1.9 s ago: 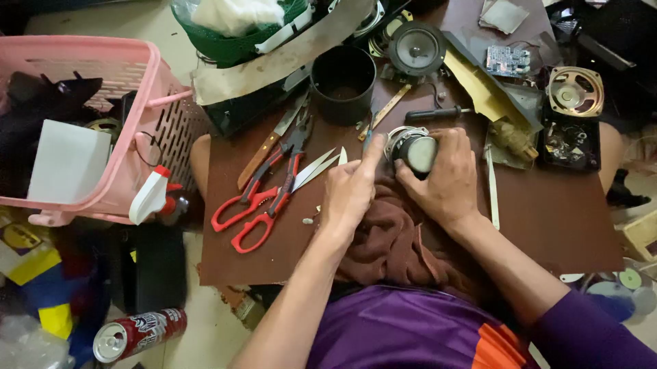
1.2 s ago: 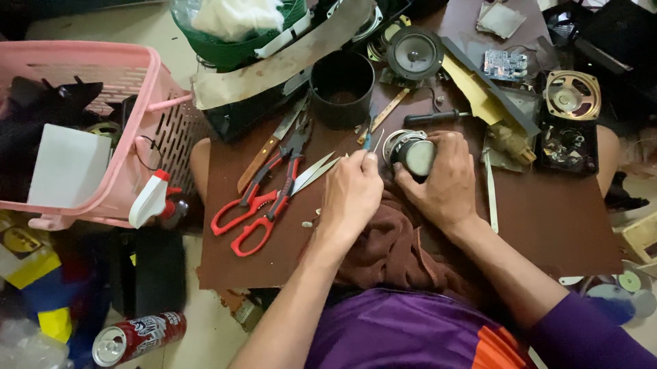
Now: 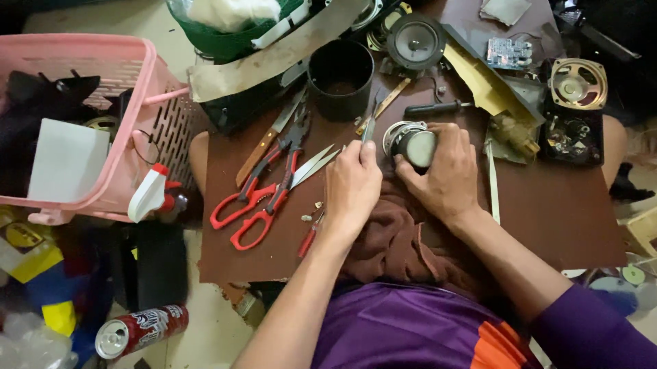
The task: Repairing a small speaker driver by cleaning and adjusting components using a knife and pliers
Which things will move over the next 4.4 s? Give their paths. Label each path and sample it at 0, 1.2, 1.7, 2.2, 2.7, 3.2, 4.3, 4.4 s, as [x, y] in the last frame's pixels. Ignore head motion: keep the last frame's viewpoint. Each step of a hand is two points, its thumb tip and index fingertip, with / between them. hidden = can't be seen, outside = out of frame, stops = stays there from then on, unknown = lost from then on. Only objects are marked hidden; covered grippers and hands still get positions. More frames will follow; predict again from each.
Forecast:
flat metal file: [368, 137] [349, 136] [342, 143] [345, 157] [344, 182] [371, 165] [380, 155] [381, 151]
left hand: [367, 143]/[369, 160] [362, 142]/[352, 134] [350, 140]/[338, 138] [352, 154]/[341, 149] [331, 189]/[349, 176] [367, 184]/[369, 150] [374, 191]/[374, 152] [374, 188]/[374, 150]
right hand: [401, 163]/[430, 134] [414, 149]/[441, 125] [387, 188]/[387, 186] [392, 181]/[389, 179] [416, 180]/[401, 171] [412, 140]/[438, 106] [394, 161]/[416, 129] [395, 160]/[417, 129]

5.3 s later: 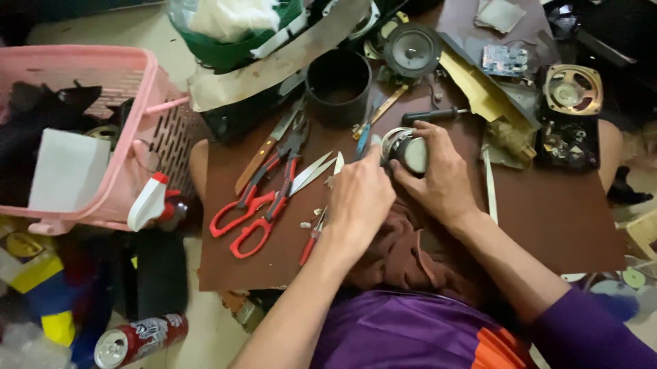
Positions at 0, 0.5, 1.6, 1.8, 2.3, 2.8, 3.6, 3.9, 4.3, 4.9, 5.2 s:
flat metal file: [374, 147] [382, 160] [380, 172] [379, 169] [381, 164] [382, 160] [385, 166] [386, 163] [387, 160] [374, 198] [371, 163]
left hand: [379, 171]/[381, 145] [379, 182]/[380, 149] [382, 174]/[382, 138] [380, 177]/[380, 144] [387, 171]/[382, 139] [385, 169]/[382, 136] [388, 167]/[386, 135] [383, 170]/[382, 137] [387, 164]/[387, 130] [371, 171]/[358, 146] [375, 169]/[374, 157]

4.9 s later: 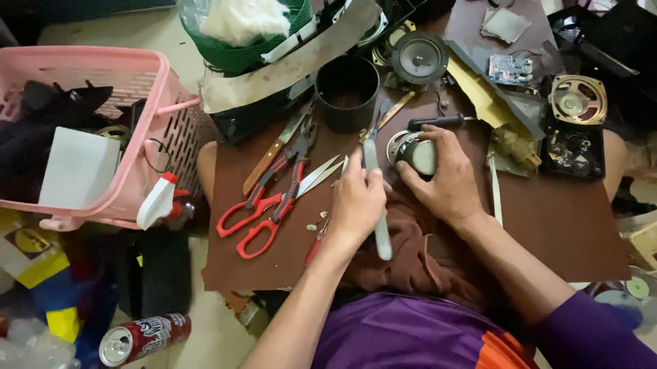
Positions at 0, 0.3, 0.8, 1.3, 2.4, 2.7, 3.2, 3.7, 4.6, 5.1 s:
flat metal file: [377, 200] [375, 165] [372, 198] [367, 165] [382, 188] [399, 208] [385, 169] [384, 165] [391, 149] [389, 152]
left hand: [374, 173]/[361, 149] [379, 172]/[377, 160] [377, 171]/[373, 167] [359, 150]/[350, 151] [372, 184]/[360, 170] [383, 195]/[372, 219] [384, 181]/[380, 182] [376, 180]/[368, 184] [387, 161]/[382, 176] [384, 165]/[378, 177]
right hand: [401, 167]/[421, 137] [400, 163]/[422, 132] [412, 169]/[419, 165] [412, 176]/[401, 196] [412, 202]/[408, 201] [412, 199]/[425, 200] [418, 150]/[442, 123] [402, 159]/[420, 135] stops

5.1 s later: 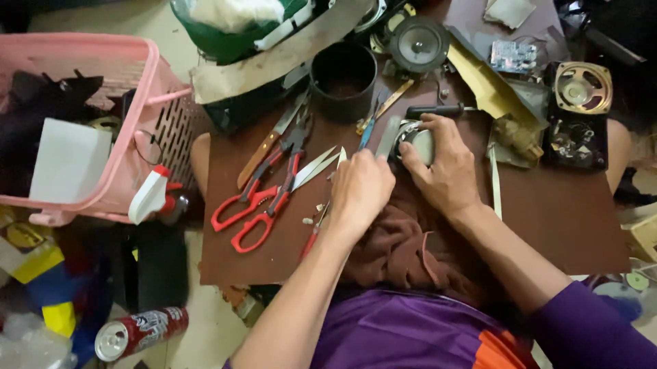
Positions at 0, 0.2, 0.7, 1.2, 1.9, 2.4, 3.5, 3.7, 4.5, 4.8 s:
flat metal file: [385, 146] [381, 148] [393, 135] [385, 133] [305, 152] [308, 182] stops
wooden-handled knife: [342, 159] [342, 159] [342, 159] [342, 159] [342, 159] [342, 159] [342, 172] [342, 167] [289, 158] [308, 135]
left hand: [381, 159]/[375, 171] [376, 162]/[373, 180] [383, 155]/[390, 129] [379, 155]/[384, 122] [330, 179]/[319, 161] [362, 183]/[351, 168] [347, 186]/[338, 179] [345, 183]/[340, 176] [353, 149]/[359, 155] [348, 124]/[361, 134]

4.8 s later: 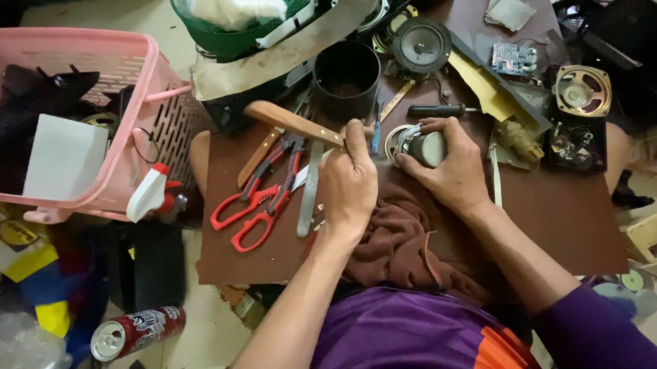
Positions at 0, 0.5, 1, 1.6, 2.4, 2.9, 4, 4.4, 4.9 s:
wooden-handled knife: [320, 132] [349, 160] [353, 164] [362, 159] [377, 163] [379, 164] [385, 164] [385, 159] [381, 164]
left hand: [356, 124]/[367, 134] [395, 151]/[386, 145] [396, 151]/[392, 147] [394, 150]/[389, 148] [394, 152]/[396, 151] stops

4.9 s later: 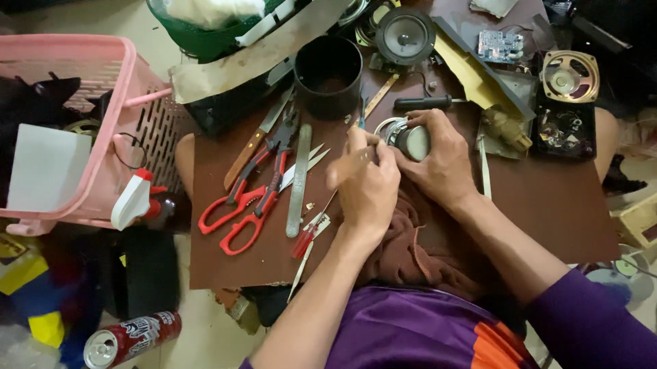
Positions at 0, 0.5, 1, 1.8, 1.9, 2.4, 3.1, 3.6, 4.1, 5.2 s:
wooden-handled knife: [355, 164] [356, 166] [358, 162] [346, 168] [348, 162] [351, 166] [346, 170] [323, 156] [336, 148] [305, 124]

